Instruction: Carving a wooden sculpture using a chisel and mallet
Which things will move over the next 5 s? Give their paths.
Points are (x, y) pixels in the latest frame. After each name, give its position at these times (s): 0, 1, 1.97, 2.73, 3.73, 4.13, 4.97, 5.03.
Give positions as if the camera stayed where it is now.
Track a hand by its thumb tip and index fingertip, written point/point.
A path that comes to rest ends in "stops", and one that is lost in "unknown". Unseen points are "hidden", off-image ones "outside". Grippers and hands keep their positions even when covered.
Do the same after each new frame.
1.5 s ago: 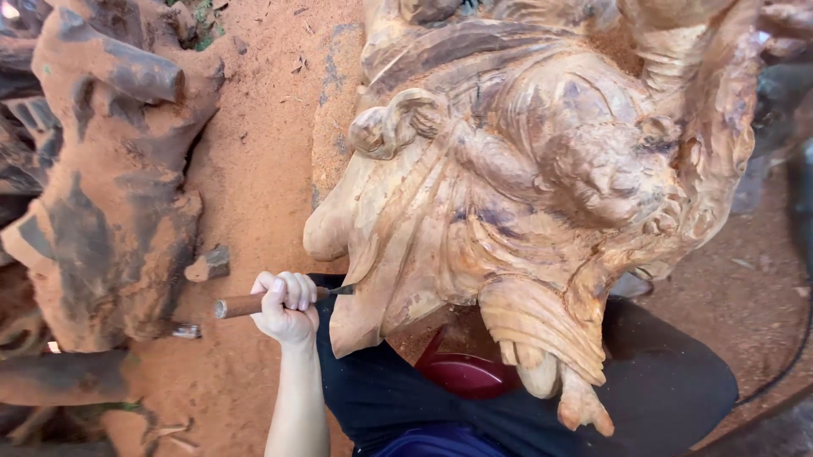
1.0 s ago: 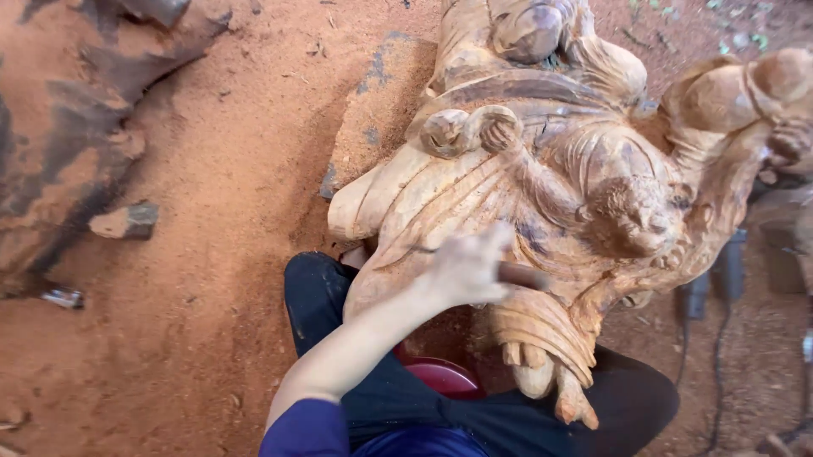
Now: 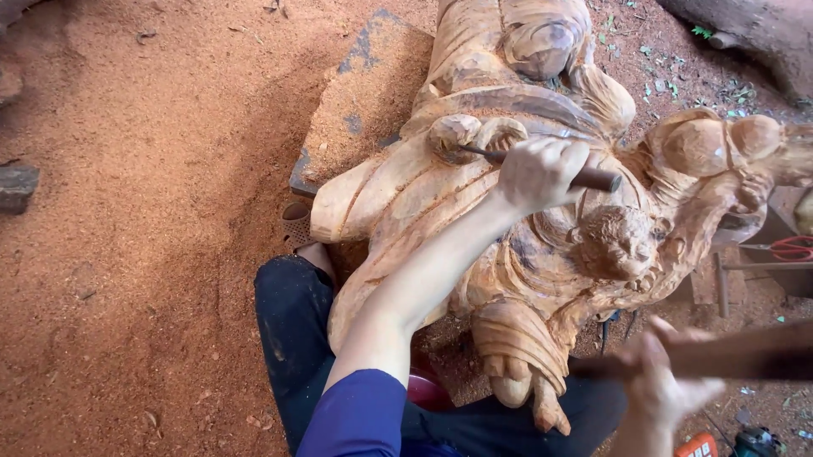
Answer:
wooden-handled chisel: (540, 166) (507, 185) (529, 178) (528, 160) (512, 178) (508, 181) (524, 186) (524, 184)
dark wooden mallet: (718, 357) (578, 239) (746, 372) (728, 348) (687, 352) (693, 391) (702, 390) (688, 369)
left hand: (607, 173)/(581, 155) (541, 207)/(532, 197) (590, 188)/(570, 184) (589, 171)/(567, 152) (550, 183)/(538, 189) (552, 180)/(537, 189) (585, 195)/(561, 192) (581, 191)/(561, 191)
right hand: (650, 336)/(682, 341) (552, 288)/(557, 281) (663, 341)/(689, 356) (744, 345)/(722, 344) (617, 326)/(617, 321) (623, 334)/(638, 345) (642, 344)/(657, 362) (608, 319)/(622, 333)

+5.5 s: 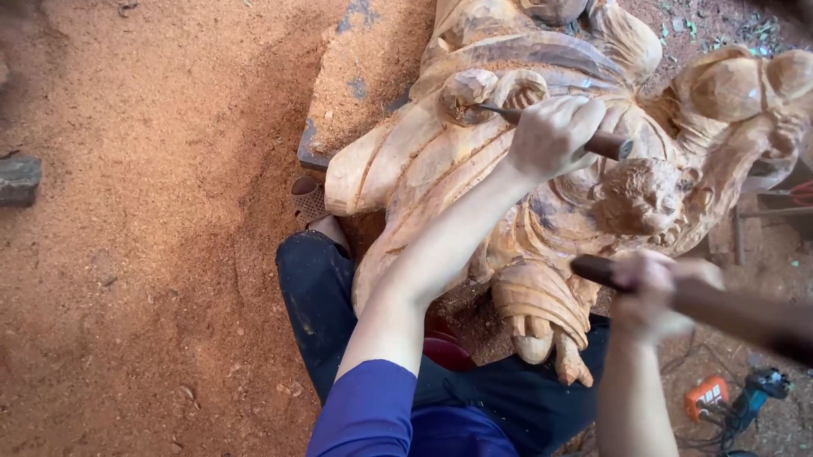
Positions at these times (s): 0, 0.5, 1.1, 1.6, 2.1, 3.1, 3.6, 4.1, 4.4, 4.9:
wooden-handled chisel: (554, 129) (538, 137) (565, 141) (552, 115) (536, 127) (543, 133) (529, 126) (535, 127) (547, 142) (532, 121)
dark wooden mallet: (711, 306) (661, 219) (756, 281) (680, 193) (633, 172) (724, 267) (688, 213) (640, 189) (730, 270) (627, 166)
left hand: (599, 124)/(592, 126) (584, 131)/(573, 138) (641, 146)/(630, 133) (616, 103)/(597, 104) (583, 121)/(573, 127) (595, 137)/(583, 133) (582, 120)/(571, 118) (586, 124)/(571, 124) (615, 150)/(595, 151) (579, 112)/(564, 121)
right hand: (622, 250)/(646, 263) (586, 258)/(593, 270) (682, 280)/(693, 275) (620, 240)/(628, 222) (598, 247)/(606, 223) (642, 238)/(654, 243) (630, 241)/(633, 237) (595, 270)/(575, 264) (655, 263)/(663, 262) (598, 232)/(599, 226)

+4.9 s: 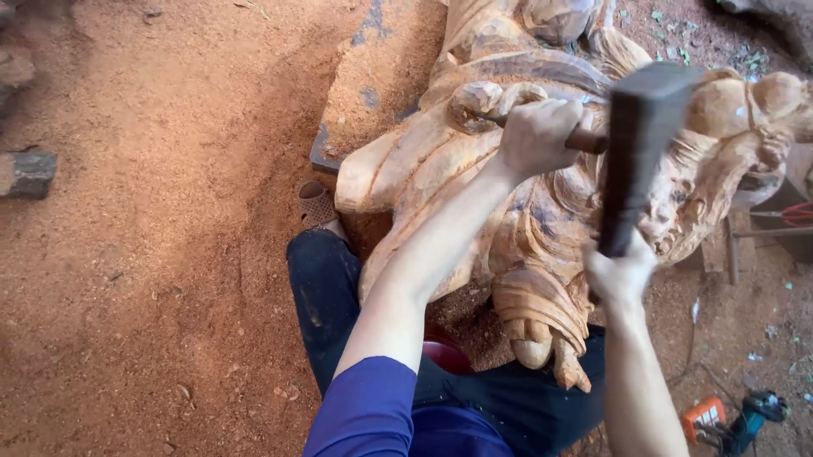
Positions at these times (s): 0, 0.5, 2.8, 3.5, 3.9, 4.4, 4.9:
wooden-handled chisel: (540, 131) (539, 137) (542, 140) (535, 145) (547, 163) (555, 134) (562, 173)
dark wooden mallet: (629, 178) (628, 194) (632, 186) (633, 207) (643, 206) (699, 225) (709, 255)
left hand: (584, 123)/(570, 132) (586, 123)/(571, 135) (600, 135)/(579, 134) (575, 163)/(569, 147) (582, 176)/(575, 164) (612, 140)/(592, 125) (612, 183)/(623, 181)
right hand: (600, 240)/(602, 234) (579, 256)/(589, 249) (594, 260)/(604, 261) (577, 255)/(585, 258) (577, 266)/(582, 263) (605, 249)/(613, 257) (605, 284)/(618, 285)

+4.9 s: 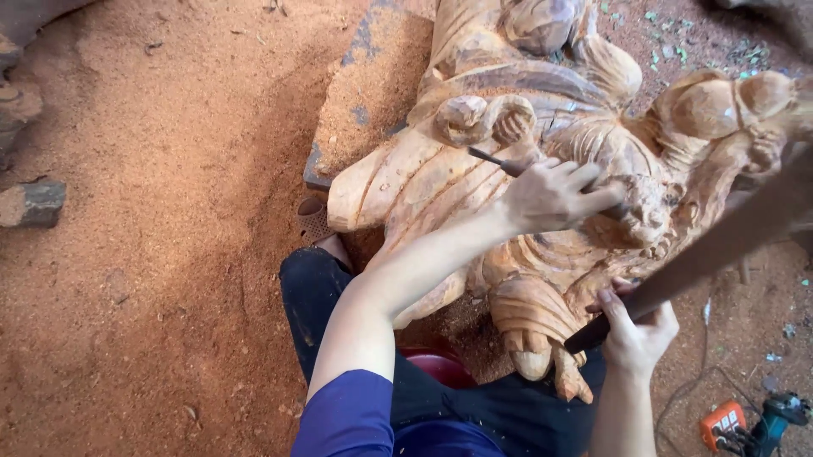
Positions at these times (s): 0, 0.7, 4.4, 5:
wooden-handled chisel: (549, 182) (518, 164) (323, 107) (374, 117)
dark wooden mallet: (705, 258) (630, 253) hidden (683, 271)
left hand: (599, 189)/(610, 187) (562, 172)/(554, 174) (327, 104)/(313, 95) (385, 107)/(376, 84)
right hand: (602, 290)/(615, 291) (531, 275)/(533, 288) unknown

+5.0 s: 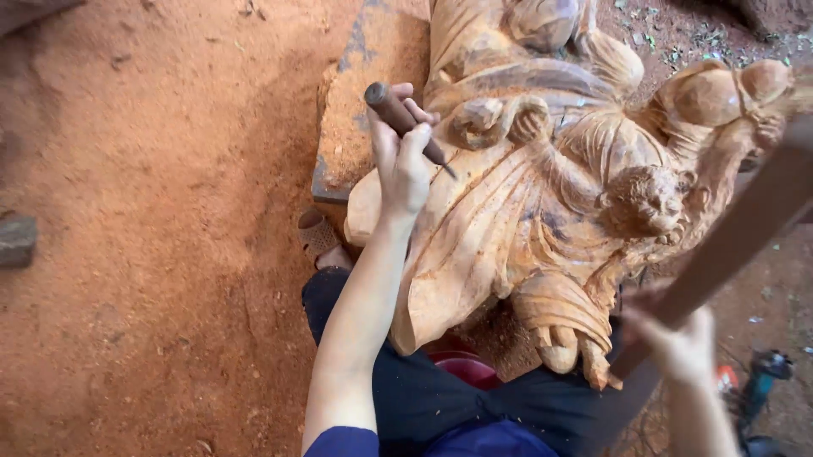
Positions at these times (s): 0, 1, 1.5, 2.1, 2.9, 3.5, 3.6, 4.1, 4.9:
wooden-handled chisel: (410, 129) (489, 153) (481, 179) (492, 185) (491, 178) (488, 171) (478, 170) (421, 165) (492, 223)
dark wooden mallet: (718, 254) (610, 272) (452, 280) (430, 331) (466, 272) (491, 239) (497, 233) (538, 275) (682, 280)
left hand: (422, 119)/(412, 95) (508, 157)/(507, 156) (499, 179)/(491, 176) (512, 181)/(506, 176) (515, 170)/(511, 162) (506, 154)/(499, 148) (507, 149)/(498, 145) (422, 152)/(410, 153) (453, 211)/(467, 206)
right hand: (629, 314)/(646, 293) (589, 348)/(602, 318) (510, 329)/(517, 299) (512, 363)/(510, 338) (513, 324)/(531, 293) (515, 308)/(532, 276) (516, 303)/(531, 280) (553, 336)/(565, 311) (649, 280)/(650, 256)

